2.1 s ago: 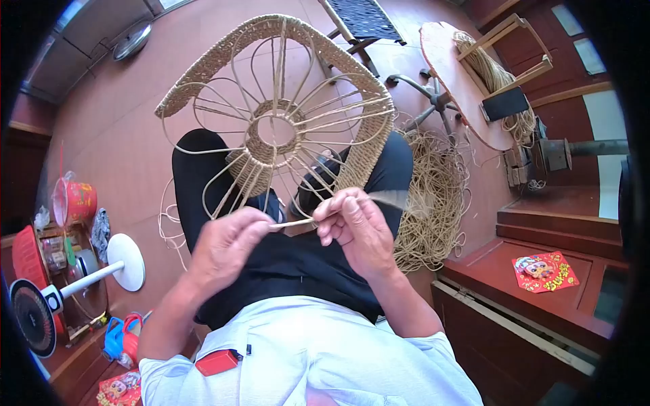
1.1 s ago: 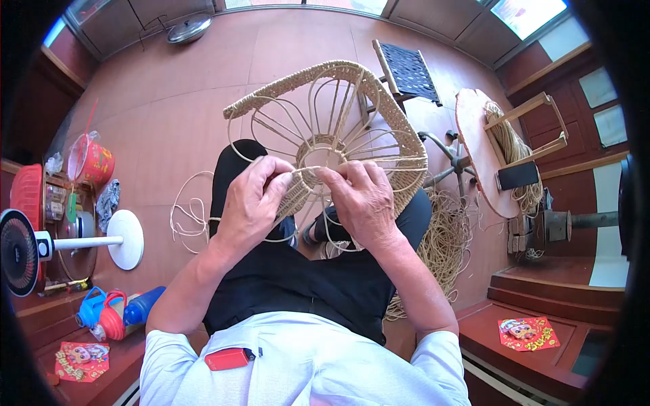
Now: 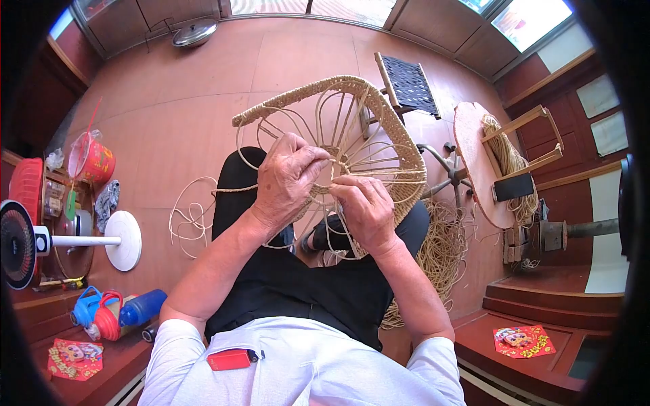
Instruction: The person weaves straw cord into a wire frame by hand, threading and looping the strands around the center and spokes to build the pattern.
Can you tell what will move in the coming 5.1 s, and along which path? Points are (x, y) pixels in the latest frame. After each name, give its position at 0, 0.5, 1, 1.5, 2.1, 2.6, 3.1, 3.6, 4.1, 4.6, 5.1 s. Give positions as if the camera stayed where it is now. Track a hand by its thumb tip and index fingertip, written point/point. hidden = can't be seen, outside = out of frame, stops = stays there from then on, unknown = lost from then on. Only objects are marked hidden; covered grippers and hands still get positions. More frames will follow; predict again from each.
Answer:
left hand: (322, 162)/(323, 157) (324, 164)/(326, 157) (326, 165)/(327, 159) (322, 168)/(327, 163) (314, 171)/(332, 157) (326, 168)/(334, 159) (326, 171)/(328, 162) (328, 171)/(328, 164) (327, 168)/(326, 167) (323, 178)/(332, 171) (327, 156)/(331, 154)
right hand: (339, 194)/(336, 189) (340, 193)/(337, 188) (345, 158)/(344, 154) (342, 141)/(341, 138) (353, 134)/(351, 123) (320, 196)/(331, 169) (326, 173)/(325, 165) (322, 184)/(316, 189) (323, 195)/(314, 204) (324, 200)/(313, 208) (348, 183)/(348, 162)

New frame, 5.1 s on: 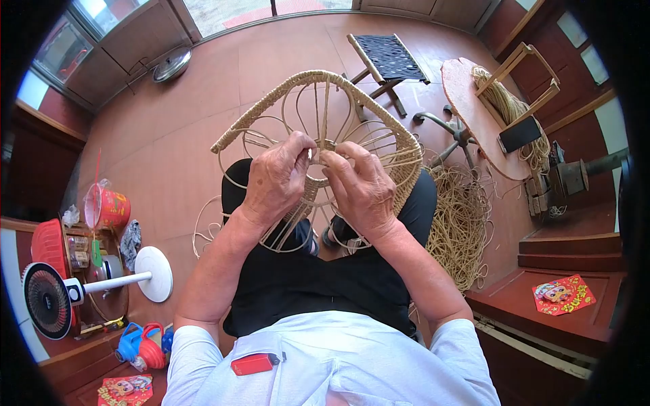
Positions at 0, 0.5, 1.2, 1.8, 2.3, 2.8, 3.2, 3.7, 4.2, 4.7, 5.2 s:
long strand of straw cord: (213, 200) (210, 202) (231, 219) (229, 219) (225, 219) (230, 219) (229, 219) (230, 219) (229, 219) (228, 216) (220, 197)
left hand: (307, 152)/(309, 148) (310, 146)/(311, 142) (324, 188)/(324, 168) (311, 175)/(307, 178) (305, 144)/(297, 148) (323, 194)/(315, 171) (322, 178)/(333, 172) (323, 170)/(333, 166) (317, 176)/(323, 189) (320, 178)/(327, 178) (319, 175)/(330, 173)
right hand: (336, 172)/(328, 152) (335, 175)/(318, 154) (328, 168)/(320, 158) (323, 170)/(323, 164) (320, 165)/(317, 160) (326, 169)/(319, 160) (326, 169)/(320, 161) (329, 168)/(321, 161) (318, 168)/(317, 163) (309, 169)/(316, 161) (313, 159)/(314, 151)

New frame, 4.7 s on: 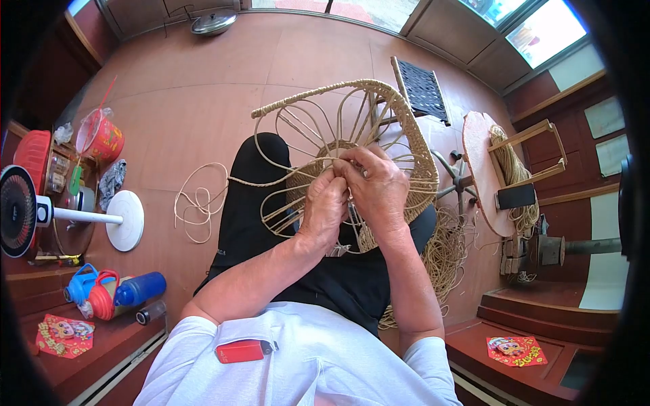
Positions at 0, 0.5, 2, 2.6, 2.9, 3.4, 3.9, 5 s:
long strand of straw cord: (244, 182) (243, 159) (252, 153) (247, 156) (243, 171) (246, 177) (250, 176) (262, 201)
left hand: (345, 175)/(352, 177) (346, 172)/(356, 174) (335, 165)/(333, 163) (339, 184)/(339, 169) (340, 191)/(333, 191) (348, 193)/(336, 199) (349, 182)/(346, 195) (208, 206)/(207, 197)
right hand: (340, 163)/(348, 158) (347, 155)/(350, 149) (347, 165)/(347, 155) (348, 169)/(349, 154) (351, 167)/(348, 159) (350, 166)/(349, 158) (349, 173)/(348, 163) (347, 160)/(350, 157)

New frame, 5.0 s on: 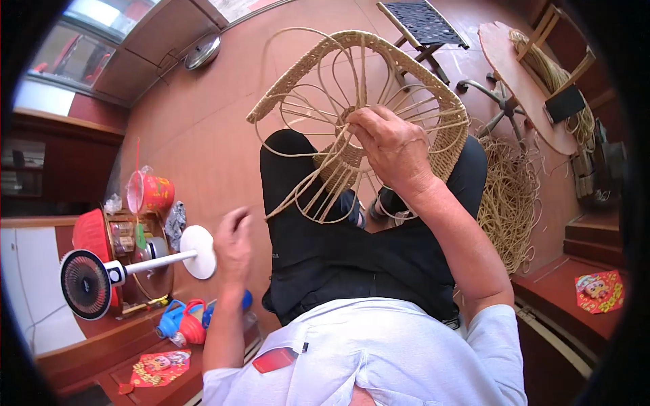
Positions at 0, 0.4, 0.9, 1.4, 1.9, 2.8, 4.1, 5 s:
long strand of straw cord: (289, 198) (312, 175) (258, 208) (311, 193) (281, 190) (257, 202) (339, 114) (351, 78)
left hand: (249, 219)/(246, 210) (294, 194)/(294, 192) (177, 283)/(176, 285) (292, 197)/(288, 182) (233, 240)/(232, 235) (331, 129)/(330, 121) (326, 105)/(323, 104) (344, 32)/(335, 28)
right hand: (353, 127)/(355, 123) (354, 127)/(355, 121) (353, 127)/(355, 122) (353, 127)/(355, 125) (351, 126)/(354, 123) (353, 125)/(354, 121) (352, 125)/(357, 117) (354, 137)/(365, 133)

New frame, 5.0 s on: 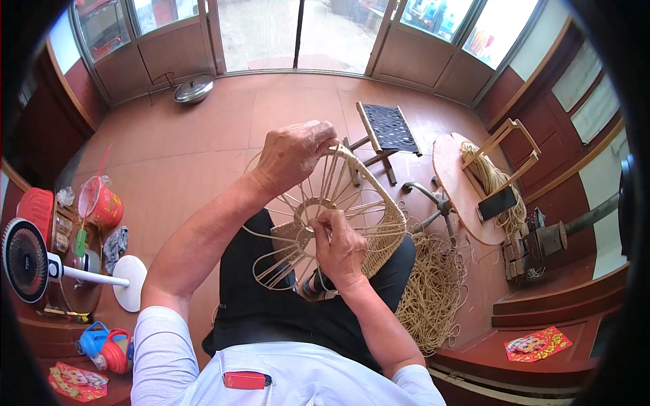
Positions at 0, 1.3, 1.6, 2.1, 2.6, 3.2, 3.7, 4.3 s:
partly woven wire basket frame: (317, 215) (312, 219) (311, 219) (314, 220) (315, 222) (313, 225) (314, 229) (309, 225)
long strand of straw cord: (327, 178) (322, 179) (324, 178) (328, 179) (330, 182) (323, 188) (328, 213) (326, 216)
left hand: (335, 143)/(329, 137) (327, 145)/(319, 144) (326, 144)/(319, 143) (326, 145)/(319, 145) (323, 152)/(316, 148) (323, 159)/(316, 155) (314, 200)/(308, 198) (324, 203)/(316, 205)
right hand: (315, 222)/(324, 221) (336, 159)/(340, 152) (357, 148)/(350, 149) (360, 150)/(354, 150) (350, 162)/(350, 158) (331, 170)/(343, 168) (326, 230)/(344, 223) (336, 241)/(344, 229)

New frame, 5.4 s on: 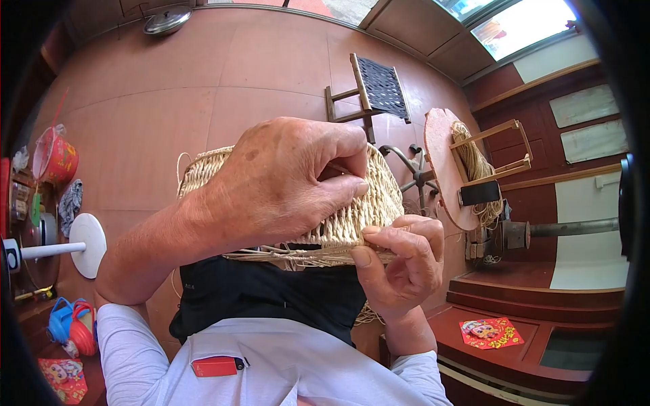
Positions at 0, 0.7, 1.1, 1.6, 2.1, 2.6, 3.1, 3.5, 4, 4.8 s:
partly woven wire basket frame: (305, 208) (308, 200) (311, 198) (308, 196) (294, 193) (291, 192) (295, 182) (303, 184) stops
long strand of straw cord: (357, 203) (334, 181) (348, 231) (343, 229) (290, 143) (291, 138) (310, 121) (326, 121) (330, 117) (340, 117)
left hand: (352, 185)/(341, 176) (330, 254)/(343, 227) (329, 239)/(351, 219) (325, 239)/(338, 218) (300, 275)/(323, 260) (327, 198)/(343, 188) (339, 156)/(352, 147) (339, 149)/(352, 143) (342, 155)/(355, 149) (347, 179)/(350, 156)
right hand: (348, 245)/(368, 231) (346, 243)/(361, 231) (346, 236)/(362, 224) (342, 231)/(358, 222) (351, 206)/(357, 197) (356, 196)/(358, 188) (358, 152)/(357, 148) (360, 149)/(357, 144) stops

